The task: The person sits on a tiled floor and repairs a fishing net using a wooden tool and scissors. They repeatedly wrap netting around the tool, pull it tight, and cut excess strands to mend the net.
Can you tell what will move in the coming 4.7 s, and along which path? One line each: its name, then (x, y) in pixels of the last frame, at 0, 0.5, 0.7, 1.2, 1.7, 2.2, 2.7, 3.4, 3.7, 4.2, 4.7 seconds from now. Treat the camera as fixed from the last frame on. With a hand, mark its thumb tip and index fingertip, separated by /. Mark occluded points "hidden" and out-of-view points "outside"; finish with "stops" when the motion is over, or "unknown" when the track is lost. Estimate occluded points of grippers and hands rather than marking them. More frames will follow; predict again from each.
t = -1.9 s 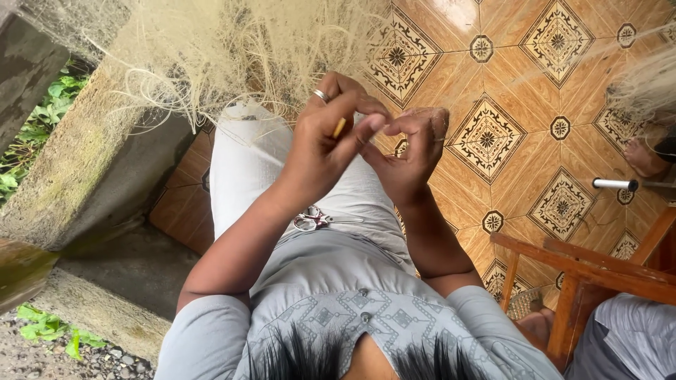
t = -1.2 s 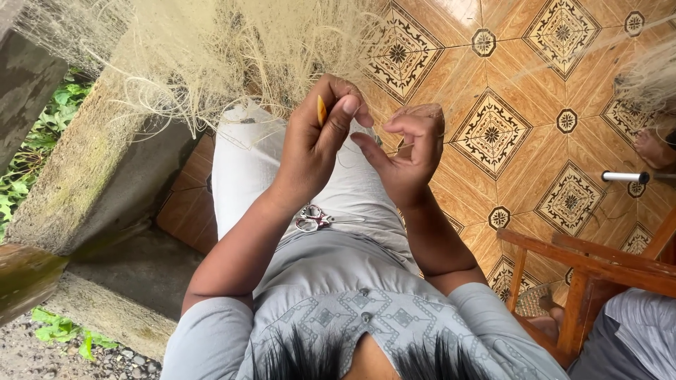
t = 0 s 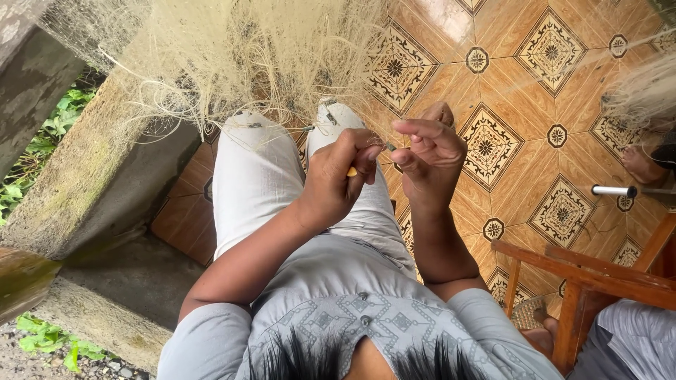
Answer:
orange wooden netting needle: (351, 172) (333, 148) (326, 140) (309, 128) (307, 125) (317, 134) (344, 183) (345, 174) (324, 160) (320, 150) (305, 144)
left hand: (375, 150)/(377, 153) (360, 135)/(372, 141) (355, 130)/(368, 135) (337, 112)/(351, 119) (333, 111)/(347, 118) (346, 118)/(357, 122) (379, 162)/(373, 156) (374, 144)/(359, 145) (374, 149)/(370, 144) (368, 145)/(372, 135) (358, 137)/(363, 130)
right hand: (394, 153)/(403, 127) (417, 142)/(415, 140) (417, 152)/(418, 151) (412, 140)/(415, 138) (413, 139)/(419, 139) (397, 140)/(391, 146) (406, 158)/(396, 153) (370, 159)/(367, 164) (429, 149)/(418, 157) (424, 148)/(415, 154) (416, 157)/(411, 164)

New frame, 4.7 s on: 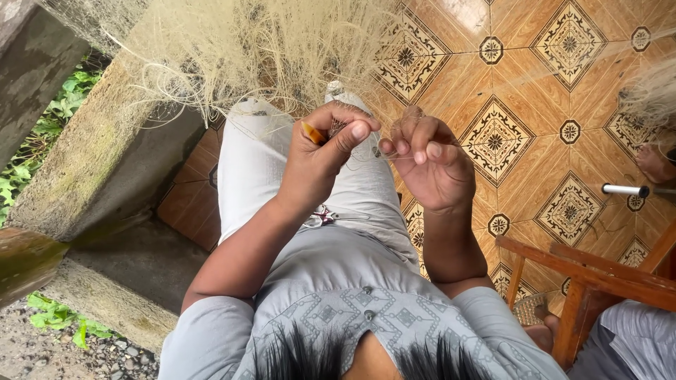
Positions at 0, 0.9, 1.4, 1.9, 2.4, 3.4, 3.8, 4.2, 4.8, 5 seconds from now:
orange wooden netting needle: (313, 134) (321, 131) (324, 141) (329, 142) (331, 136) (305, 175) (371, 165) (345, 167) (359, 161) (356, 165)
metal scissors: (324, 215) (324, 215) (324, 215) (324, 215) (324, 215) (324, 215) (324, 215) (332, 221) (353, 208) (358, 197)
pale nylon fishing net: (259, 51) (261, 42) (266, 41) (264, 44) (260, 42) (255, 80) (259, 76) (267, 64) (251, 43) (251, 41)
left hand: (369, 128)/(374, 120) (366, 111)/(372, 108) (365, 119)/(372, 118) (369, 122)/(376, 121) (369, 120)/(375, 122) (275, 157)/(295, 142) (299, 187)/(282, 158) (321, 229)/(331, 212) (338, 221)/(332, 207) (340, 211)/(332, 199)
right hand: (428, 151)/(423, 157) (453, 131)/(447, 128) (429, 136)/(413, 136) (413, 139)/(410, 131) (425, 135)/(423, 136) (390, 176)/(388, 168) (393, 179)/(388, 175) (403, 168)/(400, 162) stops

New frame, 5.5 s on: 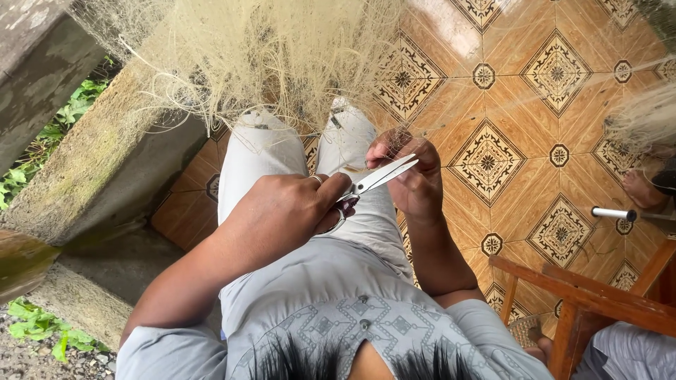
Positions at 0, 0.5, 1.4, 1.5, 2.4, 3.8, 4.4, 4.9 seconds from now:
metal scissors: (358, 189) (357, 191) (358, 194) (362, 193) (368, 186) (370, 223) (345, 226) (332, 227)
left hand: (339, 206)/(330, 198) (339, 207)/(336, 195) (340, 212)/(338, 196) (342, 208)/(342, 193) (340, 201)/(340, 189) (339, 233)/(340, 224) (324, 236)/(334, 215) (334, 203)/(335, 190)

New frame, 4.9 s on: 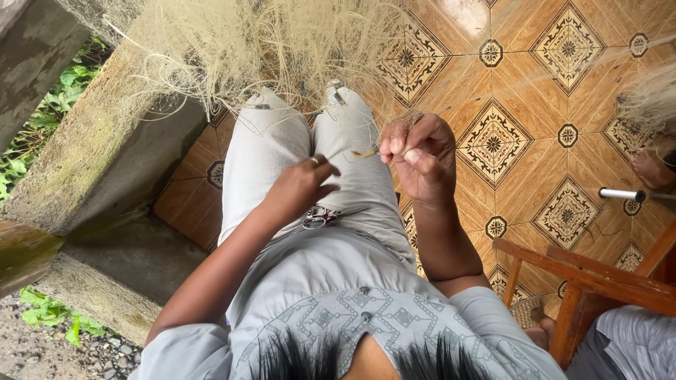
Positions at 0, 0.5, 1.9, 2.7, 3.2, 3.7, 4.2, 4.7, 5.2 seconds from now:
orange wooden netting needle: (364, 154) (378, 170) (357, 96) (338, 89) (339, 102) (325, 110) (323, 102) (338, 101) (335, 100)
pale nylon fishing net: (262, 46) (257, 32) (276, 26) (277, 36) (277, 32) (273, 27) (269, 32) (270, 36) (276, 35)
left hand: (336, 190)/(336, 177) (381, 180)/(381, 176) (392, 100)/(382, 102) (370, 91)/(364, 91) (372, 100)/(364, 99) (357, 106)/(351, 103) (353, 102)/(345, 102) (368, 103)/(358, 105) (366, 101)/(356, 100)
right hand: (407, 158)/(412, 151) (407, 158)/(410, 151) (449, 120)/(453, 95) (471, 109)/(483, 87) (474, 105)/(485, 81) (438, 120)/(437, 112) (436, 143)/(428, 138) (488, 109)/(482, 110) (493, 104)/(488, 103)

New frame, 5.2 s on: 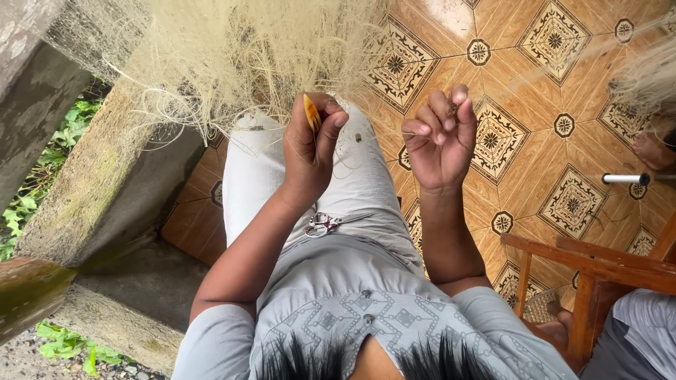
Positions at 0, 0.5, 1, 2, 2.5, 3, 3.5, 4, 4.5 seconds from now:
orange wooden netting needle: (312, 113) (297, 98) (296, 104) (282, 93) (271, 95) (268, 105) (269, 111) (319, 136) (310, 116)
left hand: (341, 111)/(332, 111) (325, 102)/(327, 103) (325, 108)/(323, 110) (313, 96)/(311, 99) (305, 97)/(301, 103) (300, 106)/(297, 110) (301, 111)/(298, 118) (357, 134)/(347, 128) (358, 146)/(330, 82)
right hand: (466, 102)/(462, 102) (469, 99)/(458, 89) (446, 103)/(444, 102) (461, 98)/(454, 92) (436, 131)/(442, 74) (429, 90)/(430, 89) (434, 87)/(421, 83) (416, 155)/(396, 108) (421, 136)/(418, 139)

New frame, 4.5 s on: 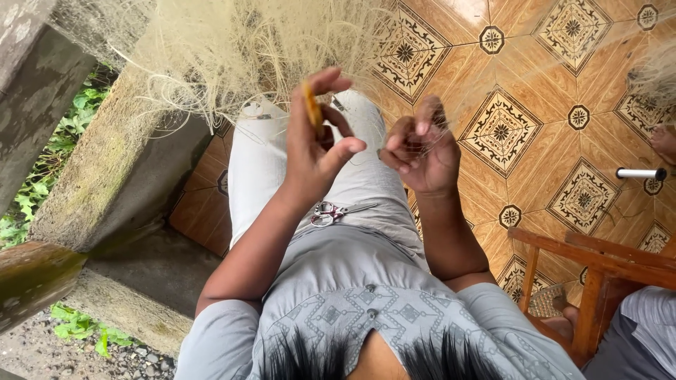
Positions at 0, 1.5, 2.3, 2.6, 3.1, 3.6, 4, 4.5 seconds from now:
orange wooden netting needle: (313, 110) (305, 131) (358, 104) (334, 103) (328, 105) (336, 108) (344, 112) (338, 111)
left hand: (362, 142)/(334, 75) (344, 137)/(287, 102) (403, 123)/(395, 118) (376, 115)/(372, 116) (366, 114)/(363, 114) (371, 117)/(370, 117) (378, 122)/(377, 122) (382, 126)/(371, 111)
right hand: (427, 131)/(424, 134) (467, 102)/(462, 97) (451, 106)/(446, 105) (461, 100)/(459, 95) (478, 125)/(433, 94) (440, 106)/(436, 106) (420, 125)/(413, 111) (402, 138)/(401, 136)

